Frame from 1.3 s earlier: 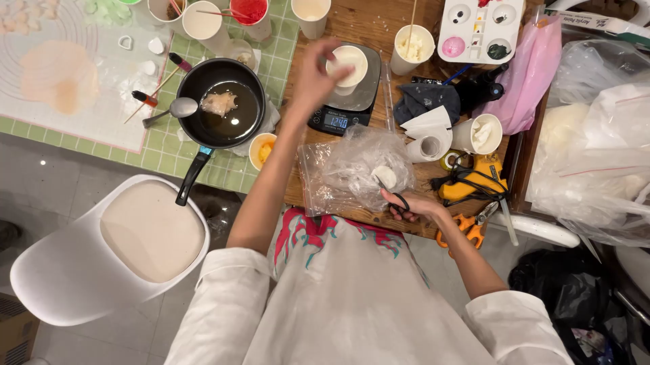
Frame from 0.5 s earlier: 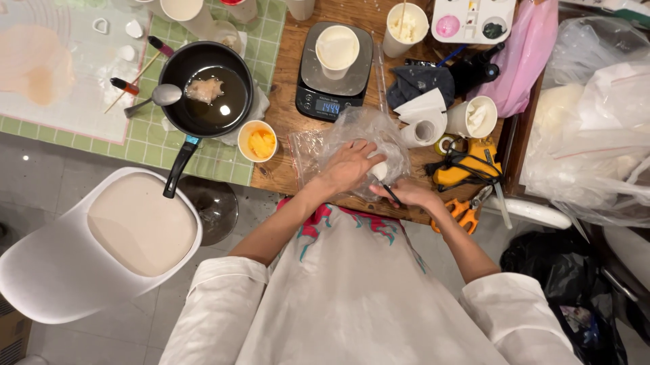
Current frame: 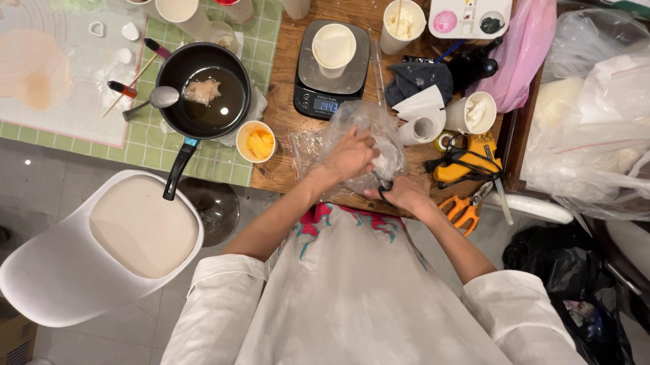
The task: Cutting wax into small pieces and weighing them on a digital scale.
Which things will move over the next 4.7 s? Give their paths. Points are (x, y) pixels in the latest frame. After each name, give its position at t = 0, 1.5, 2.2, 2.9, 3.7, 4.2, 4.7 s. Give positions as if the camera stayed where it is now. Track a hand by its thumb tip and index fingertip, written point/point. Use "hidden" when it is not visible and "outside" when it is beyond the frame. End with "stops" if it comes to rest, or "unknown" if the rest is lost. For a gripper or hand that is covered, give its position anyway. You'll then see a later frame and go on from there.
black-handled scissors: (383, 186) (393, 185) (409, 160) (391, 154) (386, 157) (396, 165) (397, 167)
white wax chunk: (379, 162) (365, 143) (347, 142) (347, 138) (347, 140) (351, 148) (351, 148)
left hand: (368, 166)/(372, 158) (359, 147)/(360, 136) (346, 146)/(342, 131) (367, 167)/(370, 158) (370, 166)/(370, 162) (323, 75)/(318, 66) (340, 35)/(334, 28)
right hand: (366, 196)/(397, 194) (381, 189)/(398, 200) (392, 165)/(409, 173) (375, 161)/(395, 172) (380, 166)/(392, 169) (381, 170)/(391, 168) (380, 171)/(387, 173)

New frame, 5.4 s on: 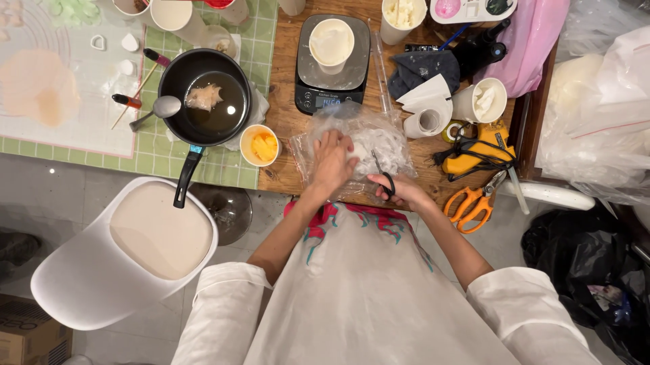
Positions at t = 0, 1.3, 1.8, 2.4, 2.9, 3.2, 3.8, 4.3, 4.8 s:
black-handled scissors: (385, 178) (398, 184) (393, 193) (403, 180) (375, 192) (373, 194) (372, 189) (372, 188) (388, 193)
white wax chunk: (355, 150) (359, 161) (349, 153) (354, 155) (359, 165) (359, 170) (351, 168) (348, 163) (337, 158)
left hand: (355, 161)/(350, 150) (354, 167)/(353, 155) (346, 159)/(342, 149) (351, 161)/(345, 152) (354, 170)/(353, 158) (354, 174)/(355, 163) (347, 172)/(348, 165) (347, 166)/(342, 159) (333, 159)/(338, 156)
right hand: (370, 175)/(380, 195) (384, 181)/(395, 199) (411, 186)/(374, 215) (398, 181)/(393, 195) (364, 201)/(367, 186) (361, 203)/(366, 190) (362, 202)/(381, 207) (365, 192)/(380, 207) (379, 202)/(393, 206)

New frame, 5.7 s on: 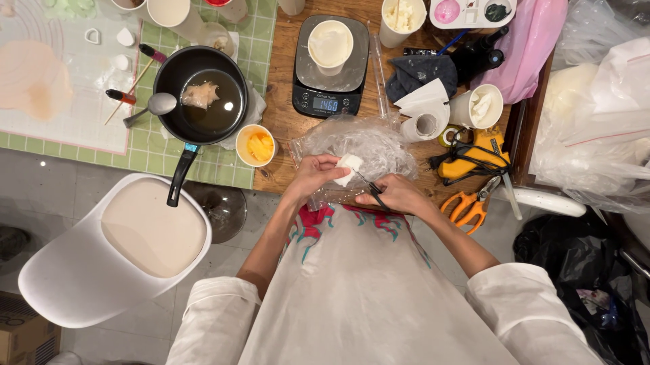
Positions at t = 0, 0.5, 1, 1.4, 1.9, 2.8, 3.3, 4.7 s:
black-handled scissors: (372, 189) (372, 190) (375, 189) (372, 187) (369, 184) (382, 190) (377, 178) (361, 167)
white wax chunk: (347, 168) (350, 171) (351, 167) (348, 168) (348, 163) (345, 160) (352, 153) (335, 50)
left hand: (346, 172)/(347, 165) (348, 177)/(349, 167) (344, 169)/(350, 162) (342, 172)/(344, 163) (341, 166)/(345, 166) (361, 174)/(350, 142) (347, 159)/(351, 147) (311, 113)/(313, 101)
right hand: (358, 201)/(386, 205) (363, 192)/(387, 207) (382, 174)/(385, 205) (369, 178)/(383, 205) (367, 175)/(377, 202) (366, 188)/(389, 205) (362, 190)/(389, 196) (367, 180)/(367, 162)

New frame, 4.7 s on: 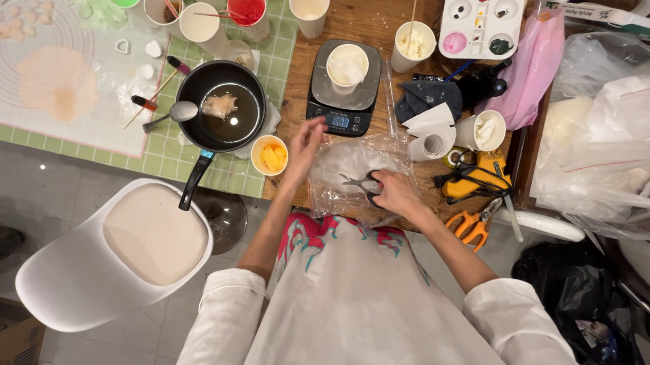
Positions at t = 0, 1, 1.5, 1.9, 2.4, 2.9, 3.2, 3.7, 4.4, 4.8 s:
black-handled scissors: (366, 184) (424, 183) (396, 202) (384, 204) (384, 202) (379, 202) (383, 201) (391, 204) (383, 206) (380, 211)
white wax chunk: (356, 181) (356, 181) (356, 181) (349, 182) (349, 184) (351, 191) (333, 172) (345, 174) (363, 187) (363, 189)
left hand: (321, 129)/(324, 118) (297, 152)/(310, 146) (350, 187)/(356, 180) (346, 190)/(347, 171) (346, 197)/(347, 177) (348, 200)/(351, 183) (334, 179)/(335, 167) (344, 177)/(349, 168) (359, 187)/(362, 180) (358, 191)/(361, 184)
right hand: (371, 197)/(372, 179) (406, 189)/(420, 180) (382, 210)/(397, 212) (374, 213)/(399, 222) (374, 207)/(393, 219) (370, 211)/(391, 221) (372, 208)/(391, 218) (385, 208)/(386, 220) (368, 224)/(382, 201) (363, 230)/(386, 214)

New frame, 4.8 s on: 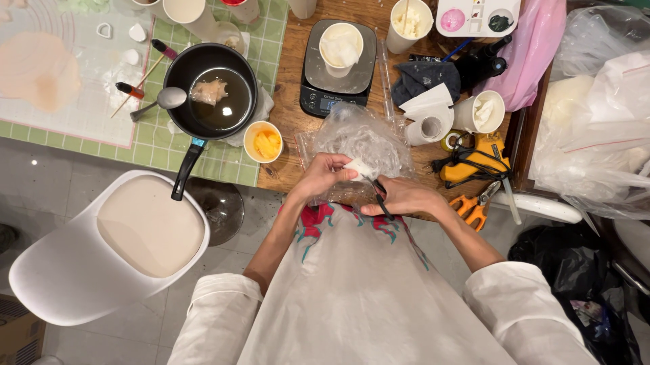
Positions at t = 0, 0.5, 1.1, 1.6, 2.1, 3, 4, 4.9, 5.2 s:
black-handled scissors: (379, 194) (379, 198) (379, 190) (377, 187) (377, 187) (381, 187) (380, 181) (399, 166) (391, 168)
white wax chunk: (361, 169) (360, 171) (357, 169) (356, 166) (358, 163) (363, 163) (366, 153) (336, 102) (331, 30)
left hand: (356, 174)/(359, 168) (353, 176)/(355, 172) (354, 174)/(354, 172) (355, 174)/(356, 171) (352, 168)/(358, 171) (351, 176)/(354, 157) (360, 174)/(352, 147) (332, 108)/(331, 95) (333, 42)/(331, 21)
right hand: (363, 214)/(385, 198) (362, 213)/(385, 201) (363, 205)/(394, 204) (364, 198)/(397, 202) (372, 186)/(386, 205) (377, 180)/(389, 202) (372, 176)/(386, 199) (393, 164)/(394, 186) (380, 172)/(389, 186)

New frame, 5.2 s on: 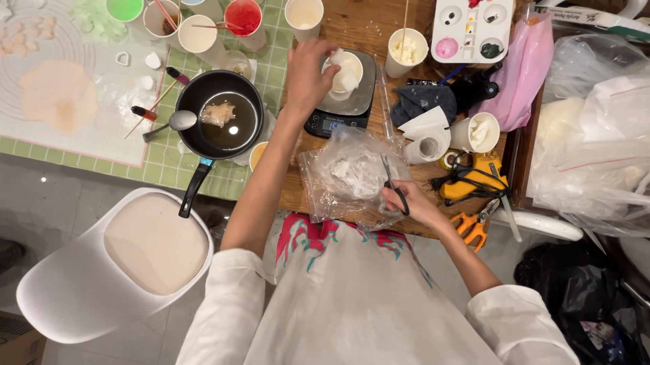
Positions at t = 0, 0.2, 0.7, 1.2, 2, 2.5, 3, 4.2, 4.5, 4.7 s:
black-handled scissors: (393, 187) (393, 189) (389, 167) (380, 197) (396, 194) (401, 194) (394, 194) stops
white wax chunk: (336, 58) (337, 66) (344, 65) (345, 71) stops
left hand: (338, 68)/(336, 50) (329, 71)/(341, 51) (340, 65)/(336, 51) (351, 154)/(350, 140) (331, 153)/(334, 146) (328, 151)/(332, 144) (328, 150)/(333, 144) (321, 150)/(327, 144) stops
right hand: (382, 190)/(390, 204) (383, 195)/(392, 207) (371, 162)/(389, 179) (367, 203)/(398, 217) (397, 188)/(388, 209) (400, 187)/(395, 209) (391, 190)/(388, 212) stops

